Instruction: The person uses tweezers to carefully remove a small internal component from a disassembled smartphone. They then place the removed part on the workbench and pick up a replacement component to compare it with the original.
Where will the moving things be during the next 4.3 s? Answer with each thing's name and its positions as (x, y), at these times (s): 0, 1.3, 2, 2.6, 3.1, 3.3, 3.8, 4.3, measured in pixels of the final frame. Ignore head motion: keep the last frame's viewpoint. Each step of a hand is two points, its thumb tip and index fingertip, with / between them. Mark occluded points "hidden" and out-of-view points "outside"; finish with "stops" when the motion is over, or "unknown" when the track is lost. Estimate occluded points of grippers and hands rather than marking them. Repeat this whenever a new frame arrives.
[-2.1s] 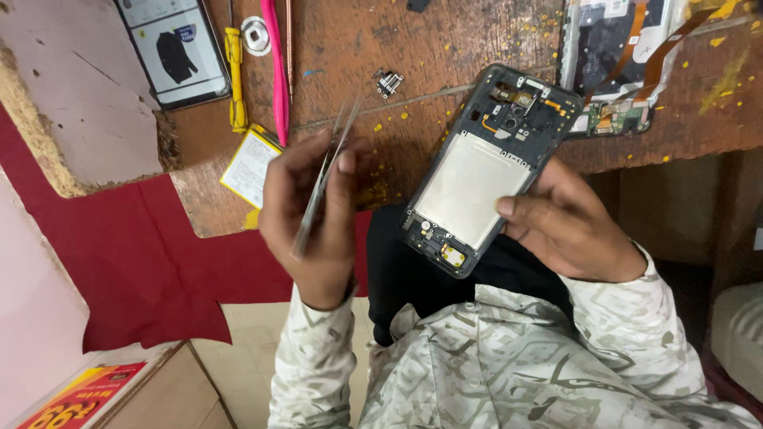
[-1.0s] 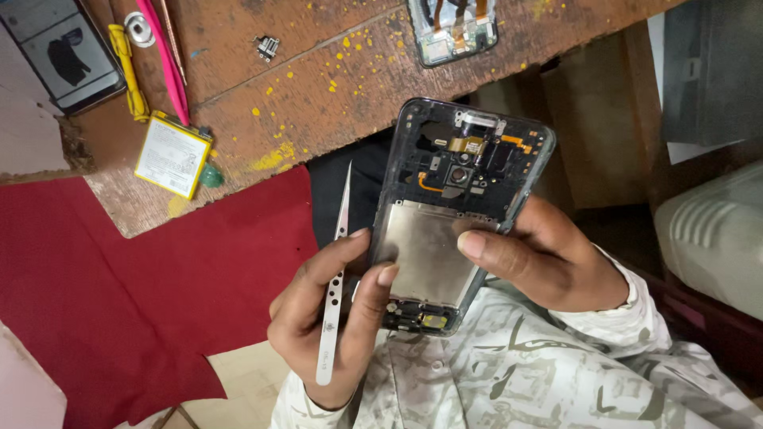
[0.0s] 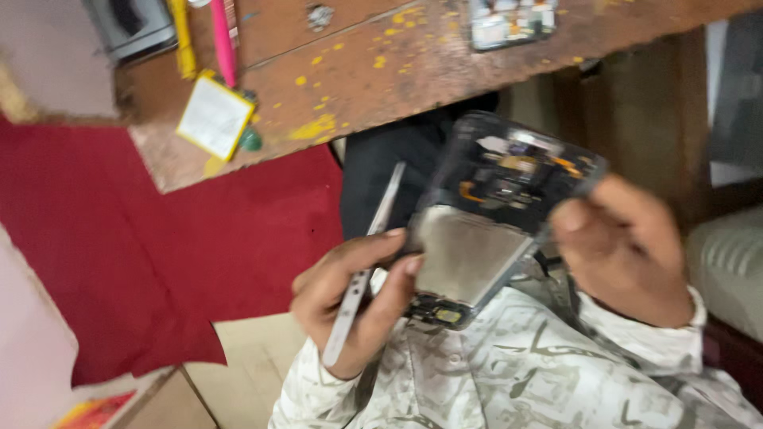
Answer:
black smartphone mid-frame: (491, 220) (488, 231) (497, 229) (503, 248) stops
silver metal tweezers: (362, 268) (370, 275) (435, 301) (445, 308) (444, 301) (442, 299) (458, 297) (452, 298)
left hand: (410, 264)/(392, 238) (416, 265)/(400, 243) (464, 309)/(446, 276) (476, 294)/(460, 266) (482, 291)/(464, 258) (479, 291)/(463, 256) (480, 271)/(469, 259) (480, 273)/(466, 259)
right hand: (552, 215)/(524, 185) (538, 222)/(506, 194) (533, 216)/(515, 192) (537, 221)/(525, 204) (531, 231)/(523, 206) stops

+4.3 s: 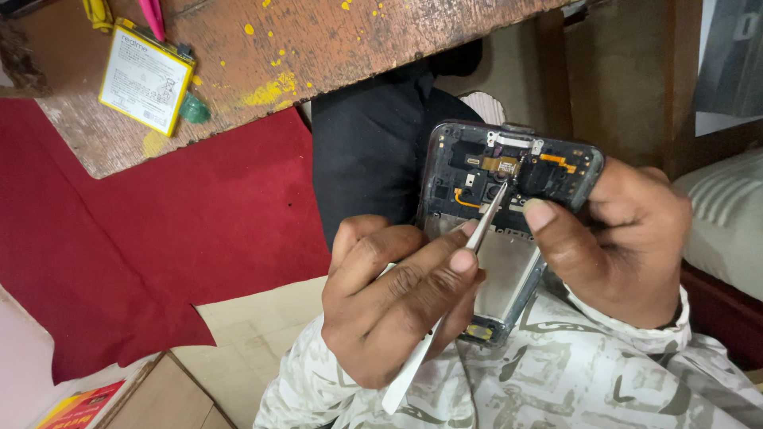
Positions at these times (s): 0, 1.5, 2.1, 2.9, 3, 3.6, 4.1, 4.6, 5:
black smartphone mid-frame: (501, 226) (483, 229) (543, 259) (431, 288) (424, 287) (411, 225) (451, 227) (418, 103) (363, 38)
silver metal tweezers: (448, 293) (456, 288) (312, 228) (360, 204) (357, 202) (332, 124) (254, 91) (243, 110) (245, 159)
purple pop-up camera module: hidden (500, 128) (497, 169) hidden hidden hidden (329, 62) (308, 56) (308, 107)
left hand: (479, 258)/(465, 249) (471, 250)/(467, 239) (357, 201)/(353, 154) (431, 192)/(438, 209) (425, 189)/(432, 206) (390, 79)/(399, 102) (296, 26)/(327, 39) (265, 54)/(303, 49) (275, 113)/(301, 104)
right hand: (532, 205)/(522, 176) (512, 204)/(501, 184) (546, 196)/(512, 172) (492, 227)/(491, 188) (488, 223)/(488, 187) (464, 160)/(455, 145) (491, 157)/(474, 136) (478, 32)/(464, 15) outside

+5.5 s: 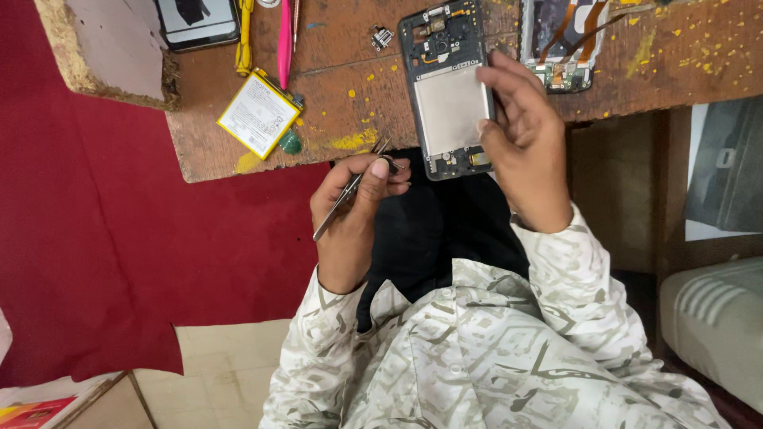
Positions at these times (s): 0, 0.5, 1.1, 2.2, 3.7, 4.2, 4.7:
silver metal tweezers: (351, 191) (353, 194) (393, 226) (413, 237) (463, 259) (449, 254) (421, 233)
purple pop-up camera module: (389, 164) (393, 167) (448, 225) (468, 225) (507, 232) (508, 236) (488, 218)
left hand: (378, 166)/(390, 163) (376, 169)/(396, 165) (437, 220)/(432, 222) (465, 234)/(454, 225) (480, 231)/(487, 230) (488, 244)/(484, 229) (468, 230)/(472, 237)
right hand: (479, 124)/(483, 71) (479, 112)/(476, 78) (442, 251)/(448, 202) (476, 245)/(473, 203) (506, 241)/(508, 219) (526, 231)/(502, 235) (511, 227)/(495, 209)

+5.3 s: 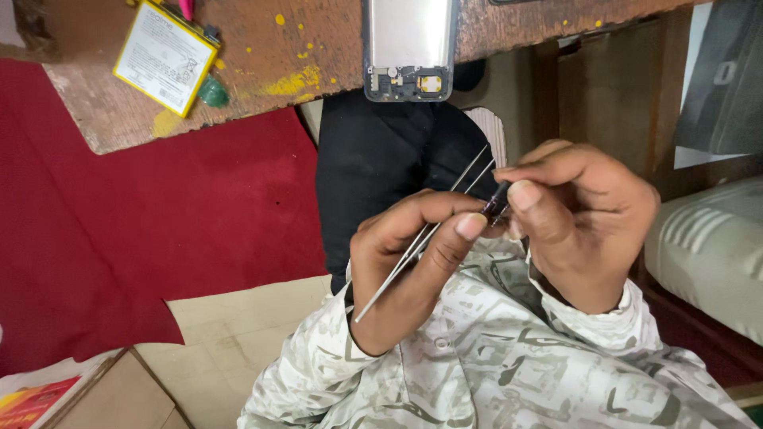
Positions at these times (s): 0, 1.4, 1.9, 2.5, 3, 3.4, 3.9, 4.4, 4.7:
silver metal tweezers: (422, 236) (434, 208) (418, 210) (406, 198) (411, 197) (408, 195) (414, 192) (411, 194) (403, 194)
purple pop-up camera module: (498, 200) (520, 202) (500, 201) (479, 186) (479, 181) (475, 181) stops
left hand: (472, 223)/(483, 214) (492, 208)/(491, 172) (478, 217)/(468, 187) (465, 201)/(454, 156) (458, 198)/(455, 162) (451, 197)/(449, 151) (459, 199)/(452, 157) (448, 198)/(452, 159) (445, 199)/(448, 158)
right hand: (518, 183)/(512, 185) (518, 168)/(492, 187) (523, 174)/(488, 197) (498, 188)/(509, 177) (498, 176)/(507, 169) (496, 180)/(506, 166) (497, 176)/(507, 168) (498, 174)/(504, 161) (491, 175)/(502, 163)

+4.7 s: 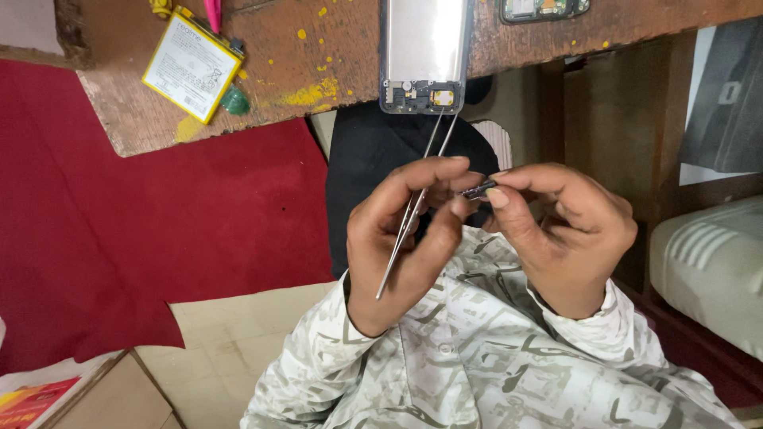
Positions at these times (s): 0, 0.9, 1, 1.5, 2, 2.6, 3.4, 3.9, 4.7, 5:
silver metal tweezers: (412, 203) (414, 203) (417, 205) (411, 203) (407, 200) (403, 202) (406, 193) (401, 192) stops
purple pop-up camera module: (478, 189) (473, 189) (473, 187) (475, 185) (472, 185) (474, 182) (474, 179) (468, 181) (455, 175) (448, 180)
left hand: (452, 208)/(456, 170) (454, 205)/(455, 173) (457, 210)/(453, 174) (461, 211)/(450, 166) (448, 204)/(448, 161) (447, 205)/(444, 165) (455, 207)/(444, 159) (455, 202)/(444, 158) (447, 196)/(431, 152) (439, 196)/(432, 155)
right hand: (496, 186)/(507, 175) (494, 186)/(499, 175) (491, 185)/(498, 173) (497, 179)/(499, 171) (494, 178)/(497, 172) (491, 168)/(490, 173) (488, 173)/(506, 167) (482, 180)/(498, 173) (468, 182)/(479, 175) (455, 193)/(465, 171)

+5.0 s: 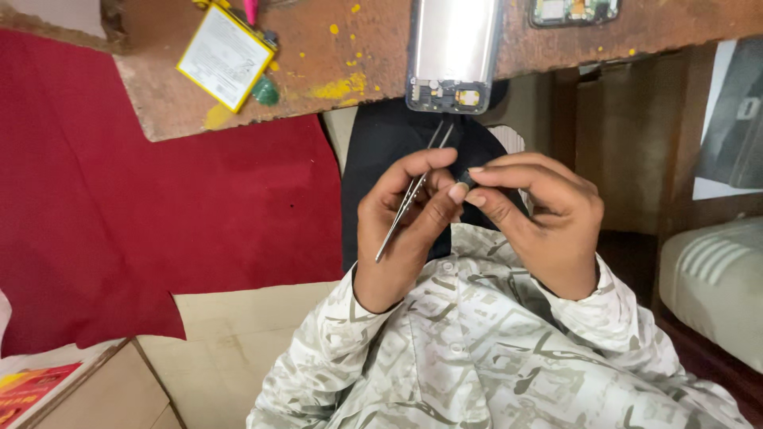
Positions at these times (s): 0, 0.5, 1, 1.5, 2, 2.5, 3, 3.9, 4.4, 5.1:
silver metal tweezers: (414, 191) (419, 207) (321, 6) (333, 4) (333, 4) (333, 4) (333, 4) hidden hidden hidden
purple pop-up camera module: (466, 180) (461, 189) (533, 113) (519, 80) (497, 96) (495, 92) (530, 136) (522, 159) (524, 172) (531, 178)
small metal motor assembly: hidden outside outside outside outside outside (458, 160) (482, 206) (482, 200) (485, 208)
left hand: (457, 195)/(452, 155) (458, 202)/(454, 176) (324, 30)/outside (349, 12)/outside (402, 9)/outside (382, 25)/(367, 0) (447, 180)/(437, 137) (480, 234)/(473, 194) (486, 230)/(473, 188) (482, 236)/(483, 196)
right hand: (473, 193)/(484, 172) (478, 199)/(481, 186) (543, 117)/(557, 107) (523, 87)/(540, 75) (499, 114)/(521, 86) (499, 103)/(517, 84) (551, 139)/(538, 129) (550, 165)/(537, 157) (550, 174)/(538, 168) (559, 183)/(545, 173)

